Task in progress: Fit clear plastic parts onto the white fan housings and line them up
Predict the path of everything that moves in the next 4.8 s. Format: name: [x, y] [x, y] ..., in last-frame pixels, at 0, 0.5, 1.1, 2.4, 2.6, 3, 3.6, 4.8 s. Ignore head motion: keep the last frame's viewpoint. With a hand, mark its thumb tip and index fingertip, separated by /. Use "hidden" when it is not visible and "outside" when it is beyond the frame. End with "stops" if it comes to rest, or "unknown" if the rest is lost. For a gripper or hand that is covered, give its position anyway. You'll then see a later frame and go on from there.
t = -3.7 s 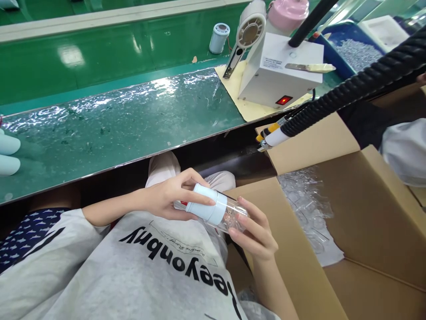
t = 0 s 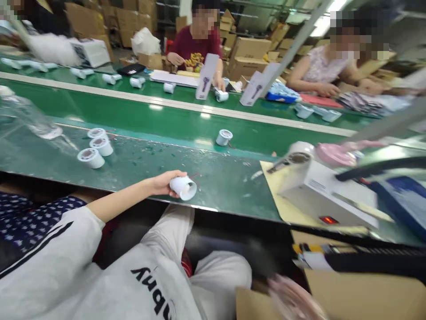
white fan housing: [183, 188] [221, 246] [233, 261] [231, 268] [231, 268] [230, 269] [230, 271] [227, 272]
clear plastic sleeve: [290, 298] [237, 263] [247, 272] [237, 273] [237, 274] [235, 275] [235, 277] [230, 275]
left hand: [188, 172]/[186, 187] [225, 251]/[227, 249] [219, 275]/[241, 255] [212, 283]/[245, 264] [212, 283]/[245, 265] [210, 284]/[245, 266] [211, 286]/[244, 268] [206, 283]/[239, 259]
right hand: [251, 288]/[248, 248] [218, 262]/[221, 261] [244, 270]/[242, 274] [238, 285]/[238, 263] [242, 282]/[237, 265] [248, 273]/[233, 271] [249, 262]/[219, 279] [220, 291]/[223, 259]

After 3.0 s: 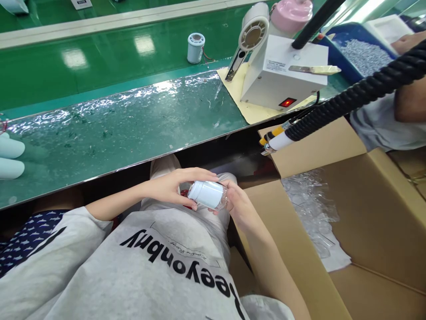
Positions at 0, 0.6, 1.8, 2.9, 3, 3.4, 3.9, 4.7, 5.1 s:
white fan housing: [206, 194] [206, 196] [205, 197] [159, 45] [154, 49] stops
clear plastic sleeve: [212, 196] [212, 197] [209, 198] [159, 48] [155, 54] stops
white fan housing: hidden hidden hidden hidden hidden [42, 141] [137, 155] [199, 180] [205, 181]
clear plastic sleeve: hidden hidden hidden hidden hidden hidden [257, 190] [221, 184] [219, 183]
left hand: [198, 212]/[222, 183] [199, 214]/[221, 184] [194, 213]/[216, 179] [170, 70]/[161, 49] [161, 81]/[153, 55] [48, 118]/[20, 121] [136, 132]/[143, 150] [209, 193]/[210, 175] [204, 197]/[214, 170]
right hand: [225, 186]/[216, 191] [223, 177]/[206, 203] [208, 212]/[205, 187] [309, 203]/[313, 204] unknown

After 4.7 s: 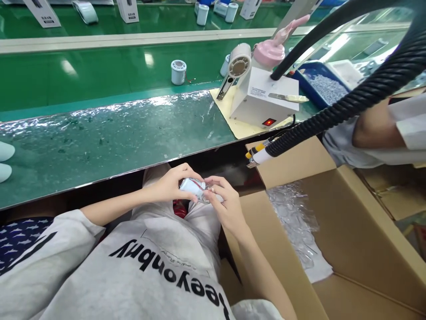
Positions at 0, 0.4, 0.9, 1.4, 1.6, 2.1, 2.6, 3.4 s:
white fan housing: [192, 188] [198, 190] [199, 196] [200, 200] [200, 200] [199, 202] [200, 204] [203, 203]
clear plastic sleeve: [212, 193] [211, 192] [206, 199] [206, 202] stops
left hand: [200, 201]/[202, 184] [196, 205]/[206, 180] [194, 215]/[210, 183] [192, 218]/[212, 187] [192, 218]/[212, 188] [189, 220]/[211, 190] stops
right hand: [203, 190]/[205, 201] [202, 198]/[202, 195] [203, 211]/[206, 193] [208, 210]/[209, 191] [211, 205]/[210, 191] [213, 197]/[207, 195] [215, 189]/[199, 201] [208, 216]/[205, 191]

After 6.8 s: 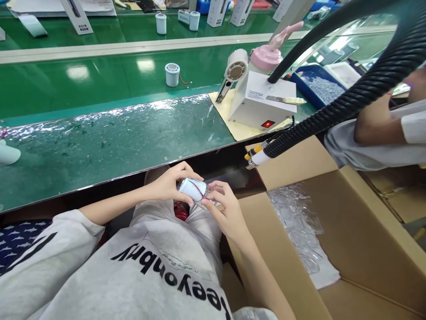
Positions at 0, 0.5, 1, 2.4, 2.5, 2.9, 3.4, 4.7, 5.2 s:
white fan housing: [193, 189] [198, 195] [197, 200] [199, 205] [199, 205] [200, 206] [199, 203] [144, 77] [153, 81]
clear plastic sleeve: [210, 196] [210, 200] [207, 203] [206, 206] [206, 207] [206, 208] [203, 205] [144, 81] [154, 85]
white fan housing: hidden [40, 139] [40, 139] [40, 139] [40, 139] [40, 139] [40, 139] hidden [24, 143]
left hand: [196, 208]/[201, 183] [196, 210]/[208, 185] [194, 218]/[211, 188] [191, 222]/[213, 192] [191, 222]/[212, 193] [191, 222]/[210, 197] [196, 219]/[207, 188] [160, 82]/[156, 72] [61, 125]/[27, 128]
right hand: [202, 198]/[204, 204] [205, 207]/[205, 200] [203, 215]/[206, 198] [214, 194]/[202, 199] [215, 193]/[201, 200] [211, 190]/[195, 213] [204, 215]/[203, 204] [264, 195]/[267, 192] unknown

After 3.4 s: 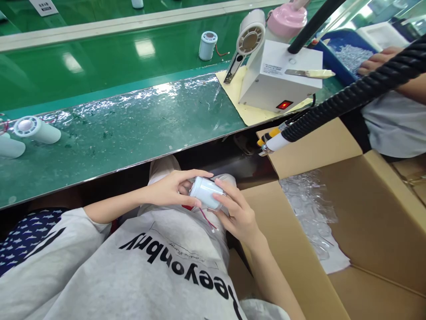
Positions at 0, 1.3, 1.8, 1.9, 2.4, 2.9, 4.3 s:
white fan housing: [207, 193] [143, 57] [153, 61] stops
clear plastic sleeve: [211, 195] [143, 61] [154, 66] stops
white fan housing: [37, 130] hidden [23, 135] [22, 133] [163, 163] [191, 176] [203, 189]
left hand: [204, 210]/[215, 177] [161, 61]/[155, 49] [60, 115]/[28, 120] [68, 122]/[41, 129] [174, 148]/[177, 159] [199, 176]/[201, 173] [197, 207]/[217, 176]
right hand: [212, 205]/[212, 194] [276, 183]/[279, 180] unknown

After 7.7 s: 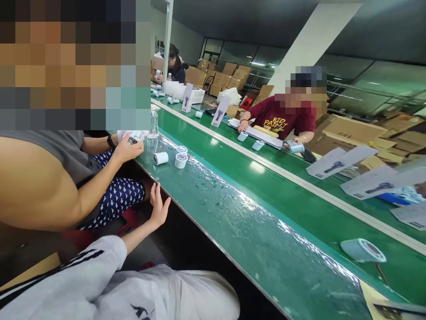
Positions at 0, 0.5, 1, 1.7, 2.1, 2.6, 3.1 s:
white fan housing: [181, 160] [181, 155] [229, 274] outside outside outside outside
left hand: [167, 195]/[161, 180] [192, 155]/[186, 150] [253, 271]/[237, 277] outside outside outside outside

